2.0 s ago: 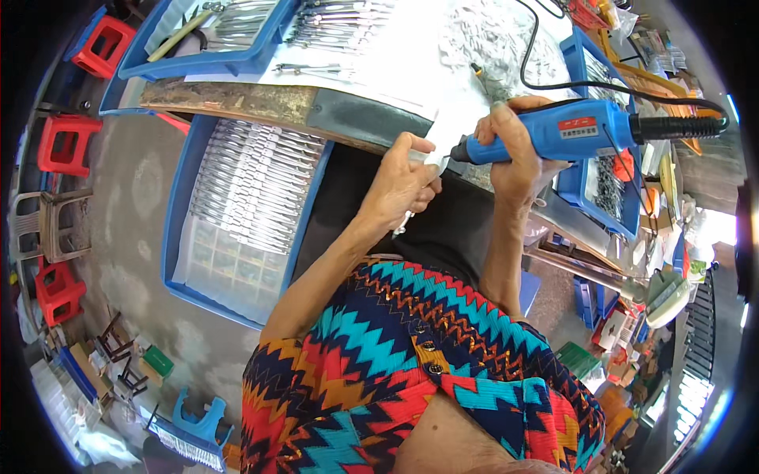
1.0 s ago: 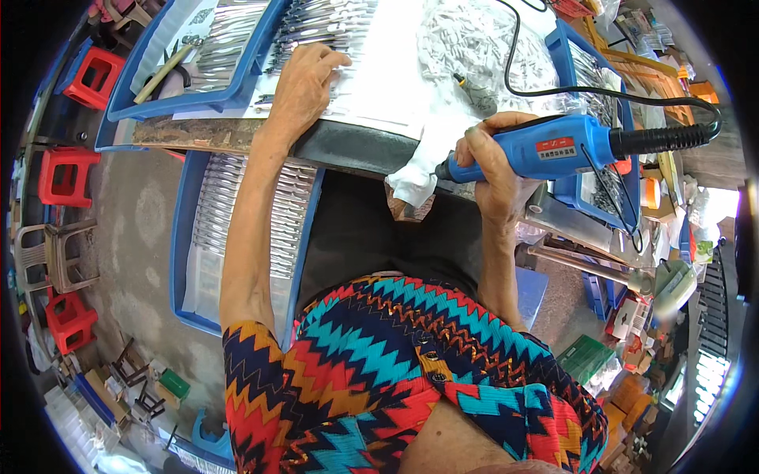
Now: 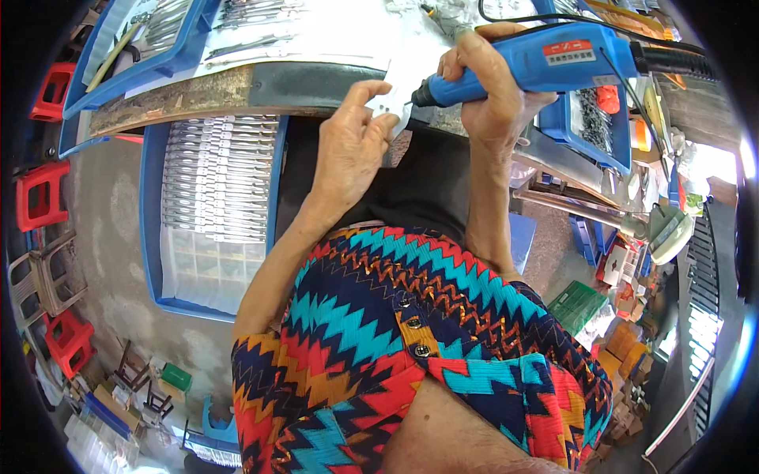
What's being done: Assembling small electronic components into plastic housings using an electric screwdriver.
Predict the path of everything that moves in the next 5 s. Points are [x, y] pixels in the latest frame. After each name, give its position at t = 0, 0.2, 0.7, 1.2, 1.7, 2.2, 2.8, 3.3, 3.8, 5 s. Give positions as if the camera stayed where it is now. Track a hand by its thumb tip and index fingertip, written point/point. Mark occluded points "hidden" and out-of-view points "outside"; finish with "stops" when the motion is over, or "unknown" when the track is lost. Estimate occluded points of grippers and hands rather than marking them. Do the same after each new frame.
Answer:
blue electric screwdriver: [548, 60] [556, 65] [554, 62] [545, 47] [529, 44] [537, 40] [539, 37] [532, 36] [515, 26] [521, 55]
slim silver metal piece: [370, 145] [383, 147] [386, 154] [388, 153] [388, 154] [389, 152] [388, 154] [388, 156] [388, 152] hidden
left hand: [392, 116]/[389, 95] [404, 122]/[396, 100] [407, 121]/[395, 106] [407, 121]/[398, 109] [406, 120]/[397, 108] [406, 117]/[398, 107] [406, 119]/[398, 105] [407, 122]/[397, 106] [406, 120]/[396, 105] [281, 37]/[291, 30]
right hand: [470, 41]/[478, 28] [480, 42]/[488, 27] [474, 38]/[494, 27] [446, 31]/[466, 25] [433, 39]/[458, 30] [447, 25]/[466, 16] [454, 20]/[467, 17] [448, 20]/[463, 12] [416, 28]/[437, 22] [438, 43]/[463, 32]

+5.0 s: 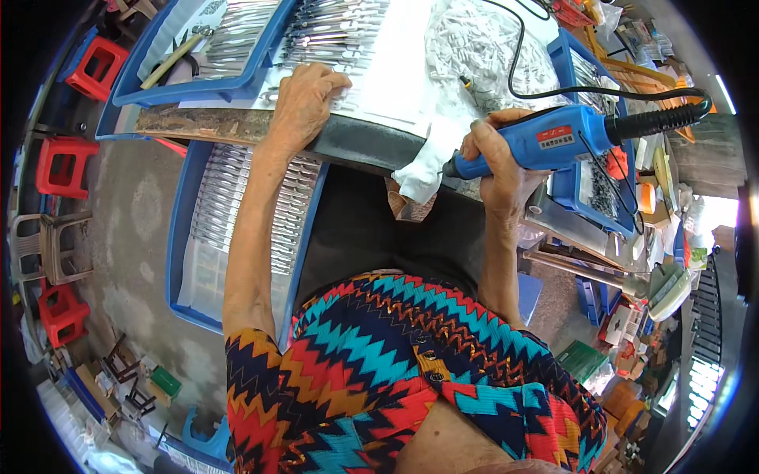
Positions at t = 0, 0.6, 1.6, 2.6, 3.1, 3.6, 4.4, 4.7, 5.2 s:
blue electric screwdriver: [540, 140] [544, 146] [564, 153] [563, 150] [565, 149] [563, 145] [549, 141] [566, 144] [554, 135]
slim silver metal piece: hidden hidden [401, 208] [417, 211] stops
left hand: [334, 88]/[344, 83] [350, 72]/[352, 66] [423, 188]/[425, 167] [437, 186]/[430, 168] stops
right hand: [474, 126]/[495, 115] [473, 131]/[498, 118] [504, 127]/[518, 122] [501, 131]/[511, 117] [502, 123]/[519, 114] [498, 121]/[516, 112] [477, 125]/[491, 114] [499, 121]/[515, 111] [485, 118]/[501, 109]

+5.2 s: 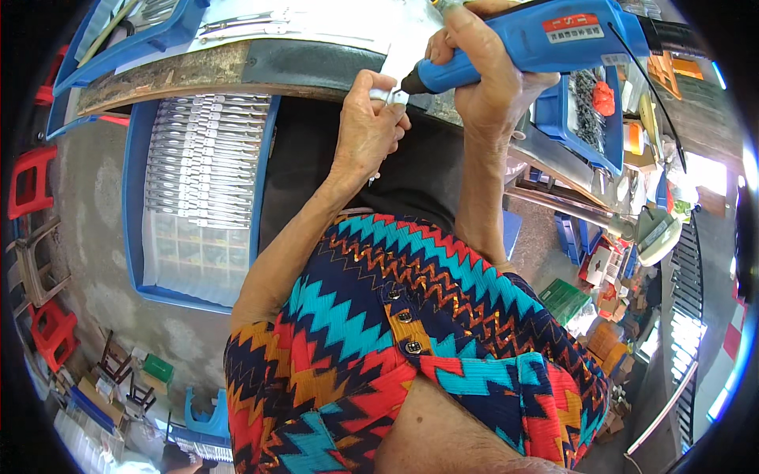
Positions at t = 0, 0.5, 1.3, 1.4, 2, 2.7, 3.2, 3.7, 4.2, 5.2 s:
blue electric screwdriver: [550, 38] [519, 16] [539, 65] [536, 65] [541, 76] [538, 90] [538, 88] [550, 78] [565, 71] [559, 52]
slim silver metal piece: hidden hidden hidden hidden hidden hidden hidden [347, 113] [383, 137] [382, 134]
left hand: [402, 103]/[396, 91] [403, 104]/[395, 87] [403, 100]/[394, 83] [390, 90]/[388, 72] [282, 8]/outside outside outside [355, 63]/[358, 54] [406, 105]/[394, 78] [402, 101]/[392, 84]
right hand: [462, 12]/[481, 8] [422, 5]/[449, 5] [460, 36]/[485, 30] [461, 38]/[485, 31] [461, 50]/[492, 37] [456, 59]/[491, 46] [458, 57]/[490, 47] [467, 43]/[493, 36] [486, 34]/[494, 26] [479, 19]/[497, 16]

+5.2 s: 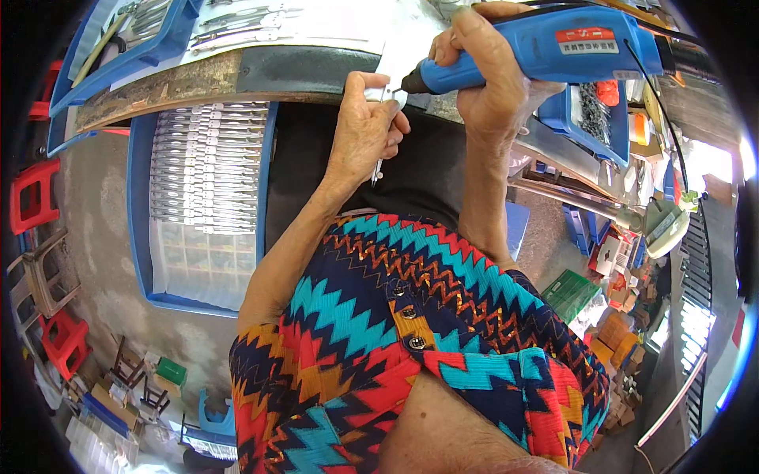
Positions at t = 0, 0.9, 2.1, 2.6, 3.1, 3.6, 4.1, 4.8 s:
blue electric screwdriver: [560, 47] [555, 43] [519, 16] [563, 54] [542, 59] [545, 68] stops
slim silver metal piece: [382, 136] [383, 136] [381, 137] [385, 134] [328, 100] hidden hidden hidden
left hand: [401, 102]/[389, 85] [401, 101]/[389, 84] [397, 102]/[388, 86] [401, 102]/[387, 82] [344, 56]/[339, 43] [268, 10]/outside outside outside
right hand: [473, 16]/[493, 11] [463, 16]/[480, 9] [413, 8]/[443, 3] [461, 26]/[480, 13] [467, 29]/[484, 24] [468, 35]/[486, 28] stops

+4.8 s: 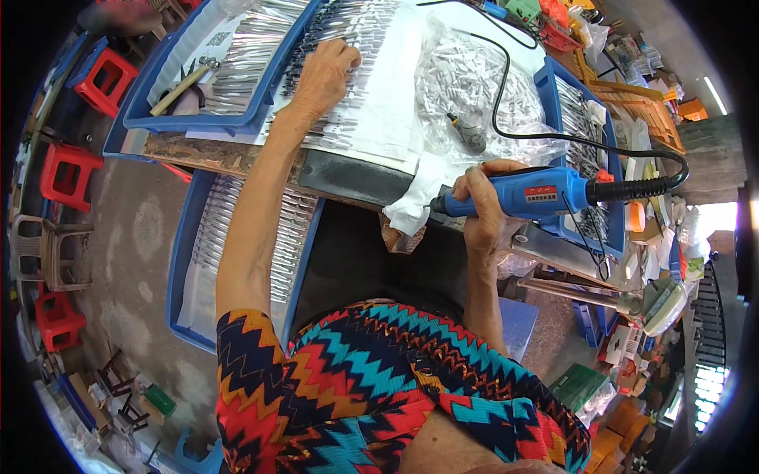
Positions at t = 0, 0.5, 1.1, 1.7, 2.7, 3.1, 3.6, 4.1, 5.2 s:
blue electric screwdriver: [527, 193] [529, 200] [542, 188] [546, 191] [536, 182] [529, 181] [529, 183] [534, 175] [501, 136]
left hand: [345, 74]/[357, 62] [327, 59]/[331, 49] [415, 217]/[415, 204] [420, 216]/[414, 200] [421, 218]/[412, 201] [420, 216]/[413, 203] stops
right hand: [472, 173]/[488, 162] [471, 175]/[488, 166] [488, 166]/[499, 158] [487, 170]/[497, 158] [477, 164]/[484, 153] [460, 168]/[454, 157] [454, 175]/[458, 166] [471, 158]/[489, 147] [428, 148]/[444, 147]

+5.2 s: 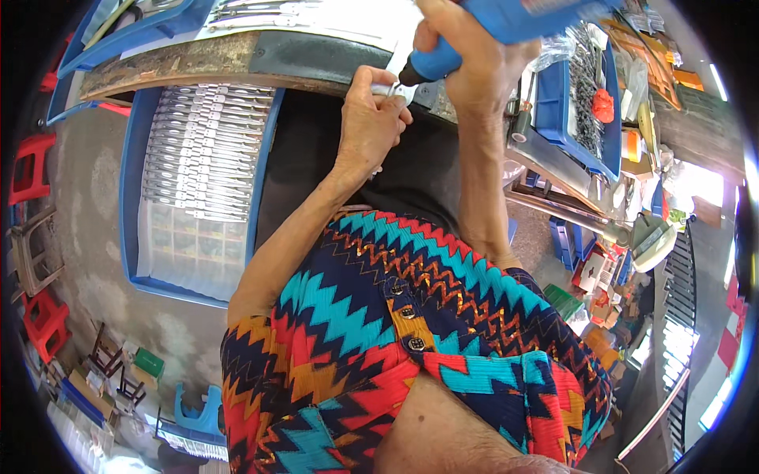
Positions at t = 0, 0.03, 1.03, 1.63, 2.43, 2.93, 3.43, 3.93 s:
blue electric screwdriver: [522, 7] [533, 19] [547, 72] [553, 83] [549, 88] [550, 90] [551, 83] [557, 69]
slim silver metal piece: [382, 133] [382, 132] [274, 20] hidden hidden hidden hidden hidden
left hand: [403, 100]/[393, 84] [403, 100]/[394, 83] [317, 3]/outside [298, 2]/outside outside outside outside [389, 102]/[392, 91]
right hand: [423, 9]/[444, 11] [423, 15]/[442, 15] [476, 40]/[493, 34] [488, 48]/[500, 41] [484, 54]/[499, 45] [485, 55]/[502, 46] [485, 48]/[499, 45] [486, 34]/[496, 34]

